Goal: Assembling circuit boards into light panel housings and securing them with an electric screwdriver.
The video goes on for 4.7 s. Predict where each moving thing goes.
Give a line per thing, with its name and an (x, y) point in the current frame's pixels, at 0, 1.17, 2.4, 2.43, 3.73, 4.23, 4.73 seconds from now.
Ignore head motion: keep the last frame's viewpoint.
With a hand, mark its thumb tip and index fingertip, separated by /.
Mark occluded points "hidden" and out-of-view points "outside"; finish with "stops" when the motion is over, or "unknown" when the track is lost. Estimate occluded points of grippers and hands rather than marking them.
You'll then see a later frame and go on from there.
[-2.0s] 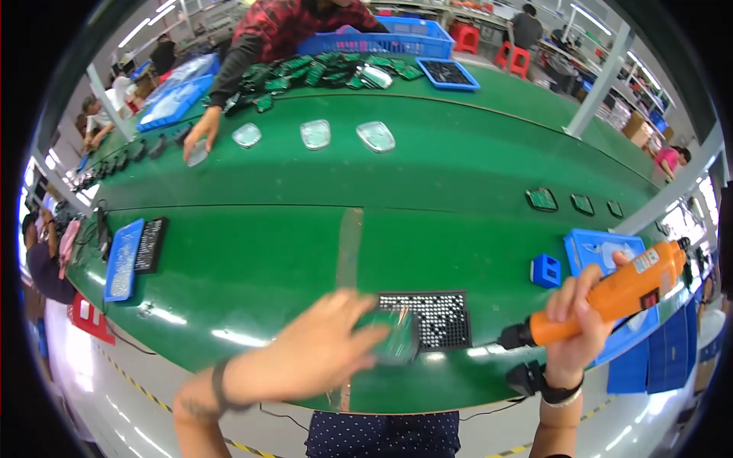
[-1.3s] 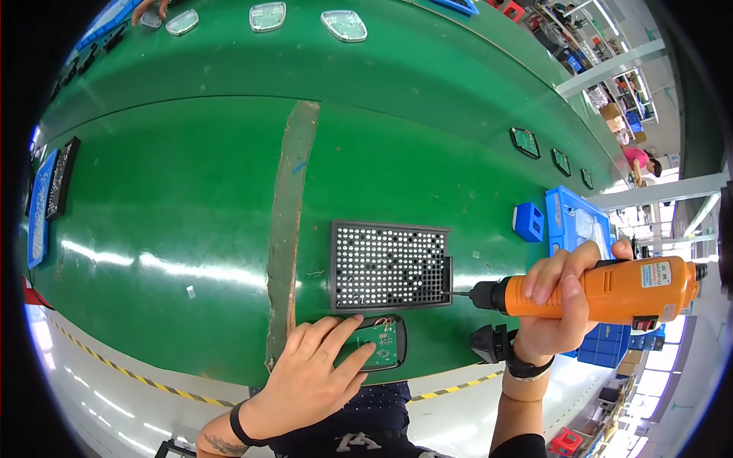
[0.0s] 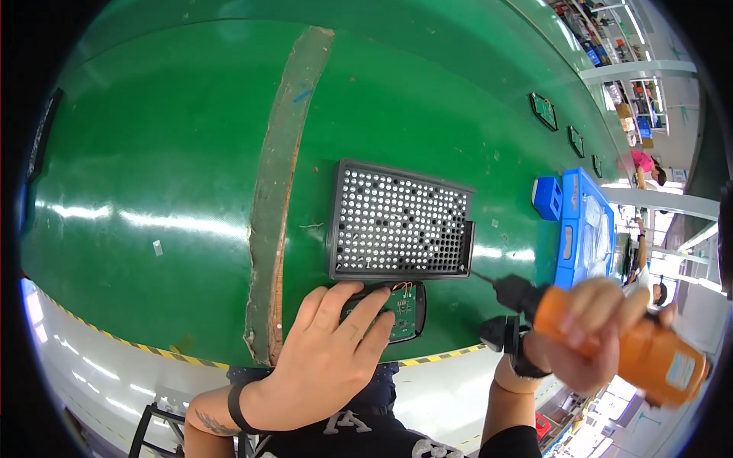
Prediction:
orange electric screwdriver: (601, 334) (524, 413) (606, 305) (606, 305) (537, 392) (563, 382) hidden
green circuit board in black housing: (380, 314) (383, 313) (383, 318) (382, 317) (381, 318) (403, 318) hidden
left hand: (370, 347)/(384, 315) (372, 344)/(383, 320) (357, 338)/(356, 304) (357, 338)/(355, 304) (360, 336)/(359, 302) (381, 331)/(382, 300) (399, 293)/(373, 278)
right hand: (612, 352)/(673, 312) outside/(600, 431) (617, 297)/(661, 241) (617, 296)/(663, 239) (508, 455)/(622, 393) (509, 427)/(594, 385) (168, 307)/(126, 178)

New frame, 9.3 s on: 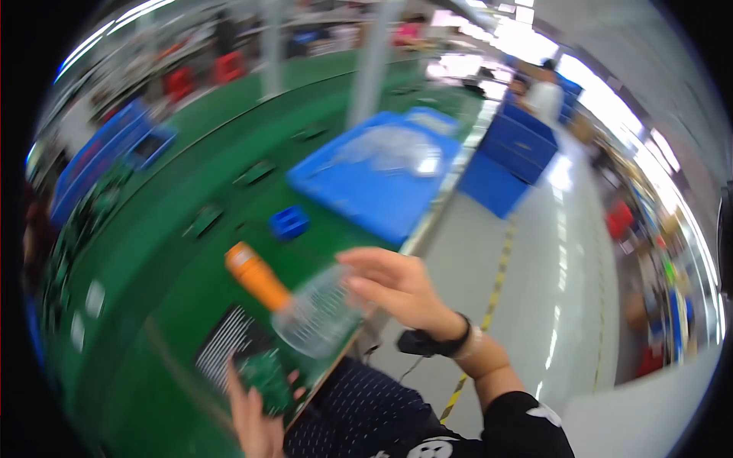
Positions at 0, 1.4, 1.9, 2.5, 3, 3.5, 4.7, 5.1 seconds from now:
orange electric screwdriver: (259, 281) (259, 281) (259, 281) (259, 281) (259, 281) (259, 281) (220, 278) (219, 291)
green circuit board in black housing: (266, 380) (154, 390) (162, 394) (169, 406) (167, 415) (177, 330) (111, 294) hidden
green circuit board in black housing: (203, 221) (203, 221) (203, 221) (203, 221) (203, 221) (203, 221) (271, 399) (275, 394)
clear plastic cover: (318, 311) (191, 396) (185, 391) (192, 403) (187, 414) (179, 329) (111, 294) hidden
left hand: (255, 389)/(252, 355) (191, 407)/(190, 370) (216, 395)/(192, 371) (245, 406)/(232, 383) (259, 418)/(239, 397) (183, 325)/(182, 313) (292, 423)/(278, 404) (296, 416)/(276, 397)
right hand: (356, 283)/(343, 253) (263, 404)/(247, 367) (253, 397)/(246, 363) (247, 376)/(240, 357) (256, 384)/(255, 379) (304, 342)/(293, 322) (209, 278)/(207, 210) (209, 284)/(197, 221)

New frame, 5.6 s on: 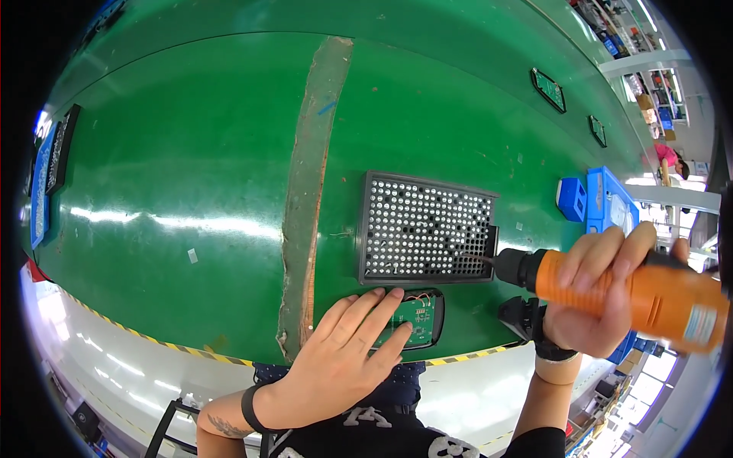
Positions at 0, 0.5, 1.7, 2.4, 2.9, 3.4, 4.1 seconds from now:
orange electric screwdriver: (619, 292) (620, 310) (506, 441) (509, 435) (506, 436) (503, 437) hidden
green circuit board in black housing: (403, 321) (402, 324) hidden (403, 323) (401, 323) (409, 324) (420, 326)
right hand: (627, 280)/(690, 218) (625, 284)/(680, 207) outside outside/(600, 456) outside outside (531, 415)/(561, 453)

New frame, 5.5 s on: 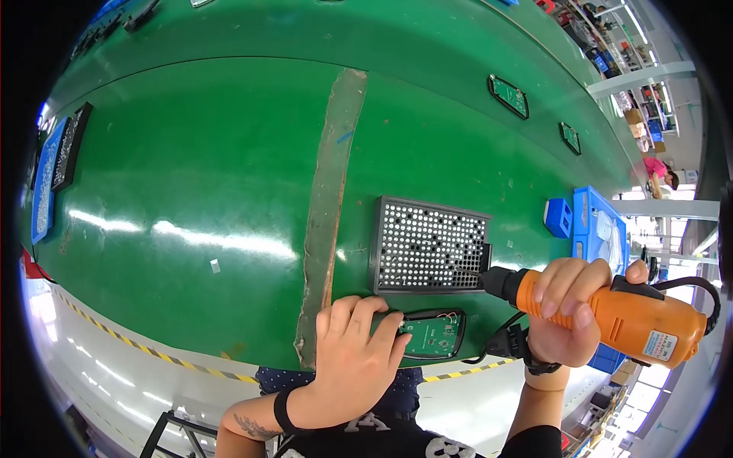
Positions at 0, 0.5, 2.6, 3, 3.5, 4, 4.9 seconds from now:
orange electric screwdriver: (596, 311) (545, 385) (514, 248) (519, 258) stops
green circuit board in black housing: (424, 334) (426, 330) (430, 334) (422, 339) (419, 336) (459, 349) (465, 348)
clear plastic cover: hidden hidden (613, 288) (613, 288) (605, 284) (611, 297) (472, 343)
left hand: (399, 340)/(397, 319) (402, 336)/(401, 315) (420, 351)/(443, 317) (418, 353)/(417, 320) (421, 345)/(412, 316) (454, 355)/(445, 275) (456, 385)/(473, 296)
right hand: (585, 313)/(633, 263) (539, 424)/(621, 380) (511, 273)/(522, 233) (620, 270)/(630, 263) (595, 277)/(610, 263) (585, 294)/(618, 266) (436, 346)/(498, 300)

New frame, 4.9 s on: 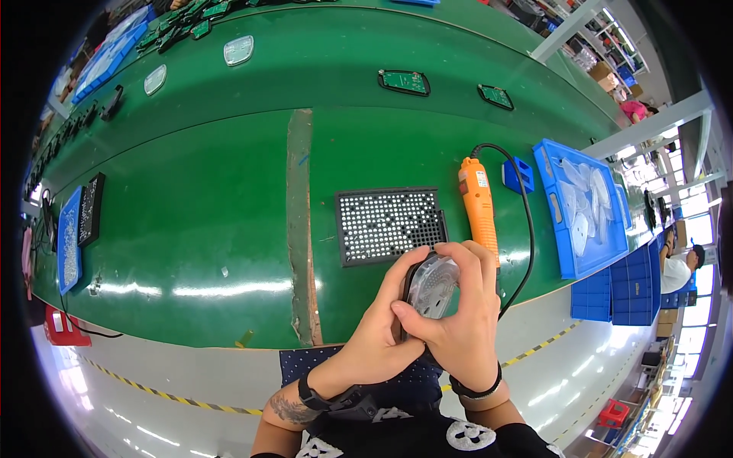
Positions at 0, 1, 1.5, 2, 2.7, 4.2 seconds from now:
orange electric screwdriver: (479, 215) (479, 215) (479, 215) (525, 176) (561, 191) (542, 249)
green circuit board in black housing: (424, 292) (398, 312) (303, 64) (293, 41) (293, 41) hidden
green circuit board in black housing: (404, 81) (404, 81) (404, 81) (384, 77) (389, 295) (397, 295)
clear plastic cover: (433, 289) (399, 312) (303, 63) (293, 41) (293, 41) hidden
left hand: (433, 334)/(422, 248) (400, 330)/(393, 282) (318, 63)/(294, 56) (379, 99)/(380, 80) (394, 332)/(390, 304) (399, 323)/(396, 298)
right hand: (408, 303)/(447, 247) (429, 307)/(427, 273) (484, 242)/(498, 196) (503, 211)/(494, 157) (558, 175)/(581, 136) (571, 267)/(599, 193)

